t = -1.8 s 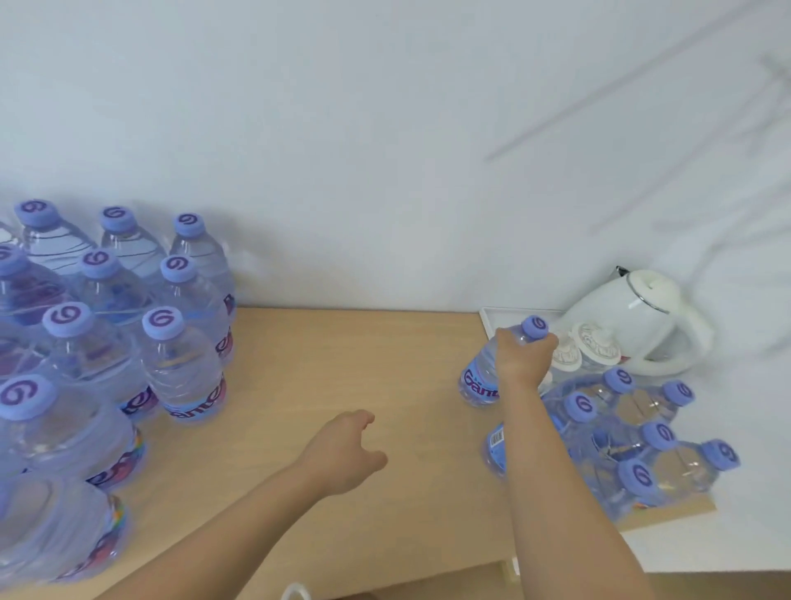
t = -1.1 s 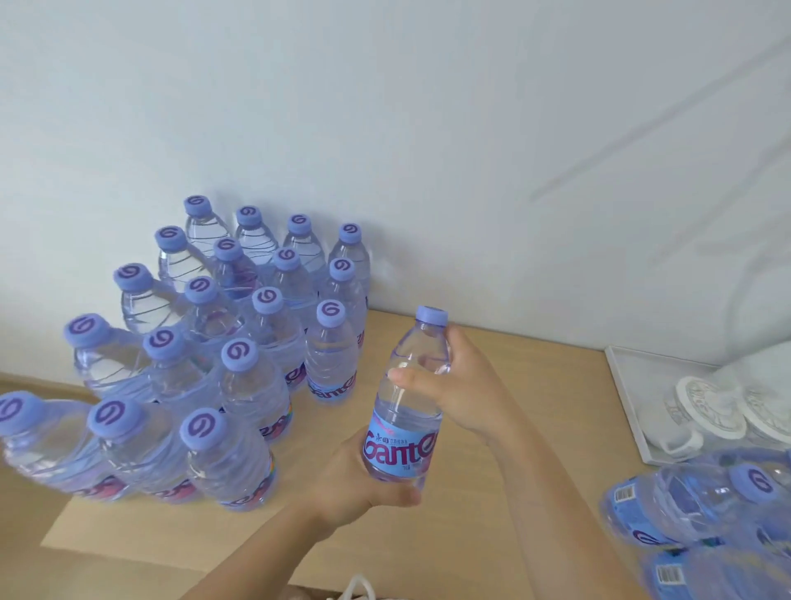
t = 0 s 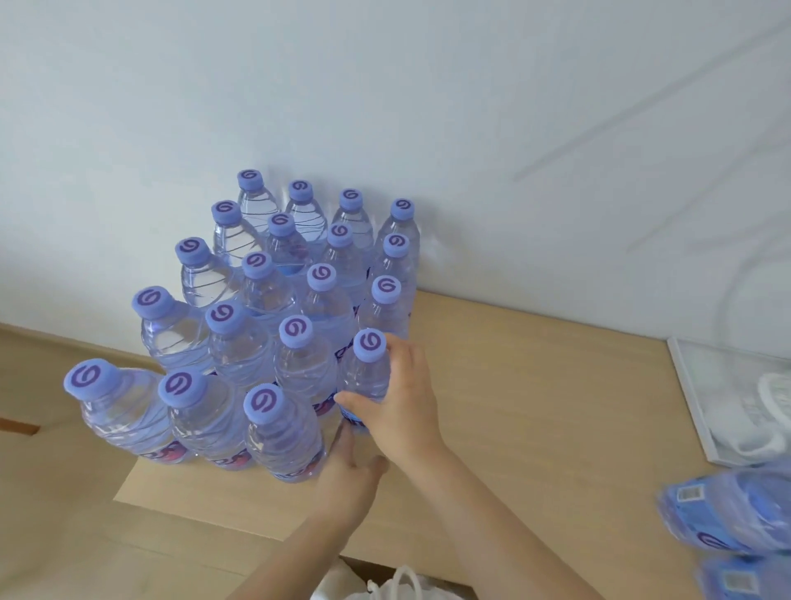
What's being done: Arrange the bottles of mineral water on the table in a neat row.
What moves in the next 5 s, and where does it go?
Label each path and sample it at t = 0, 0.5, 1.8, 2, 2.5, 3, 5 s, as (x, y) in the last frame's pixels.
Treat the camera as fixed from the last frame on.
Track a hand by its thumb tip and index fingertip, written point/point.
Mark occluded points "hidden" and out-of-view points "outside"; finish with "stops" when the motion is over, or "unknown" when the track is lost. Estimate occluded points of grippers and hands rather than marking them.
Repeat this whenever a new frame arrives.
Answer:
clear water bottle with blue cap: (729, 510) (732, 488) (406, 438) (374, 432) (364, 437) (348, 445) (348, 445)
clear water bottle with blue cap: (748, 579) (748, 579) (748, 579) (748, 579) (748, 579) outside (436, 266)
left hand: (388, 454)/(363, 401) (553, 514)/(534, 471) (389, 549)/(382, 482) (363, 544)/(341, 471) (372, 576)/(342, 576) outside/(598, 586) (445, 311)/(433, 301)
right hand: (335, 394)/(367, 333) (760, 461)/outside (367, 469)/(414, 427) (324, 460)/(375, 434) (307, 463)/(382, 392) outside (426, 276)/(440, 256)

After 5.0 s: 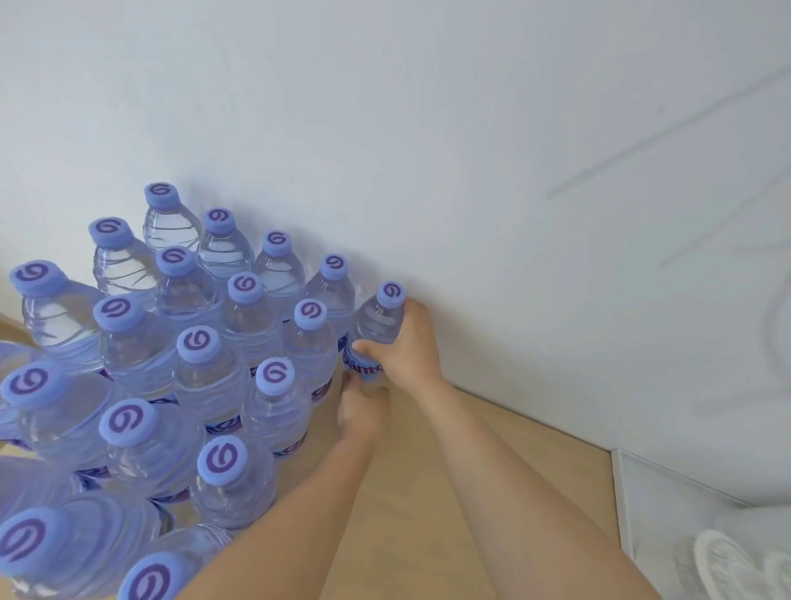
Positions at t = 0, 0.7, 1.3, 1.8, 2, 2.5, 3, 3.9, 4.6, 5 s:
clear water bottle with blue cap: hidden outside outside (484, 558) (445, 511) (369, 381) (361, 377) (366, 367) stops
clear water bottle with blue cap: outside outside outside outside hidden hidden hidden outside (427, 589) (338, 433)
left hand: (373, 383)/(365, 366) outside/(541, 563) outside/(540, 543) outside outside (376, 456)/(364, 415) (382, 459)/(361, 418) outside outside (366, 533)/(314, 456)
right hand: (354, 344)/(378, 321) outside outside (528, 546)/(518, 480) (460, 494)/(462, 433) (349, 402)/(381, 351) (353, 404)/(404, 345) outside (416, 532)/(450, 470) (292, 434)/(363, 380)

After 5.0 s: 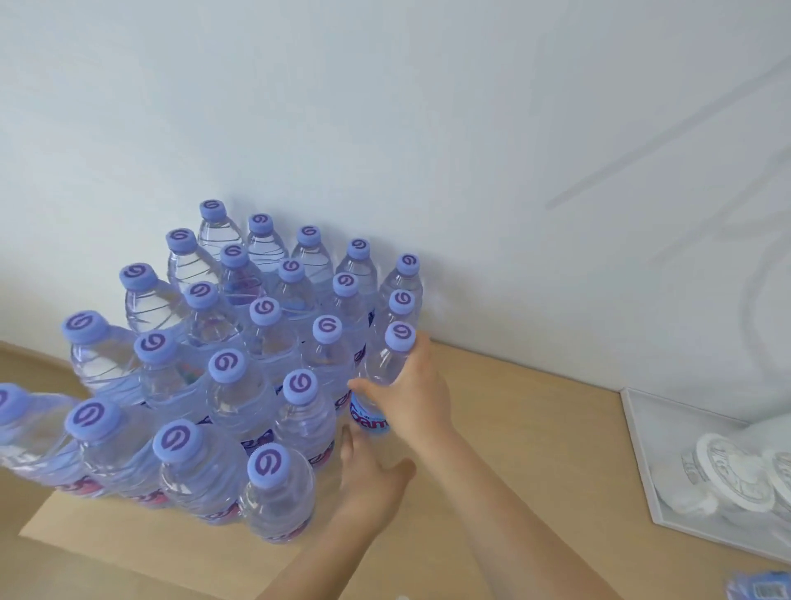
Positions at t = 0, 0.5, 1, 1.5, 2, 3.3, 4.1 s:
clear water bottle with blue cap: outside outside outside outside (540, 490) (363, 443) (368, 432)
left hand: (413, 457)/(361, 407) (401, 459)/(363, 411) (547, 567)/(529, 507) outside/(618, 540) (521, 599)/(528, 547) (402, 517)/(382, 488) outside/(545, 537)
right hand: (345, 376)/(395, 333) (401, 380)/(445, 339) outside outside (540, 451)/(535, 415) (362, 462)/(394, 404) outside

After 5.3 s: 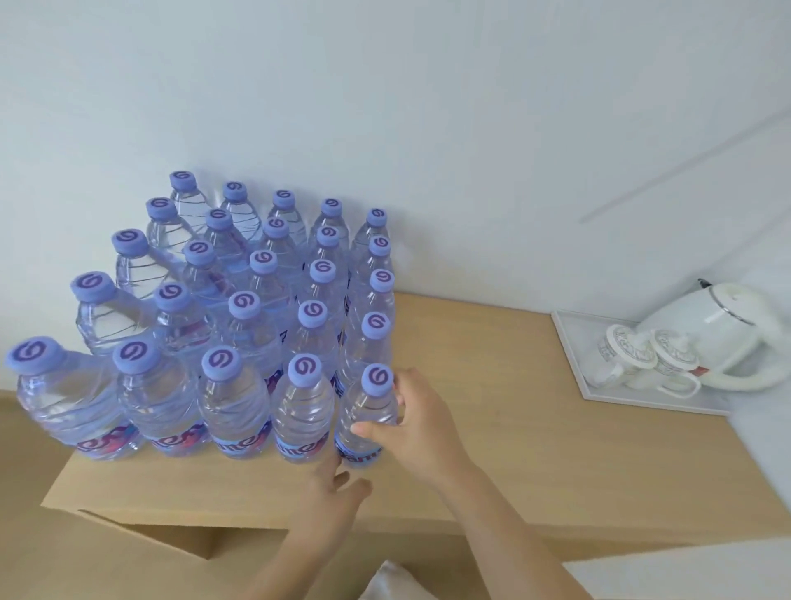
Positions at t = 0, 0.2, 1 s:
left hand: (372, 482)/(365, 433) (355, 476)/(362, 444) (348, 477)/(334, 441)

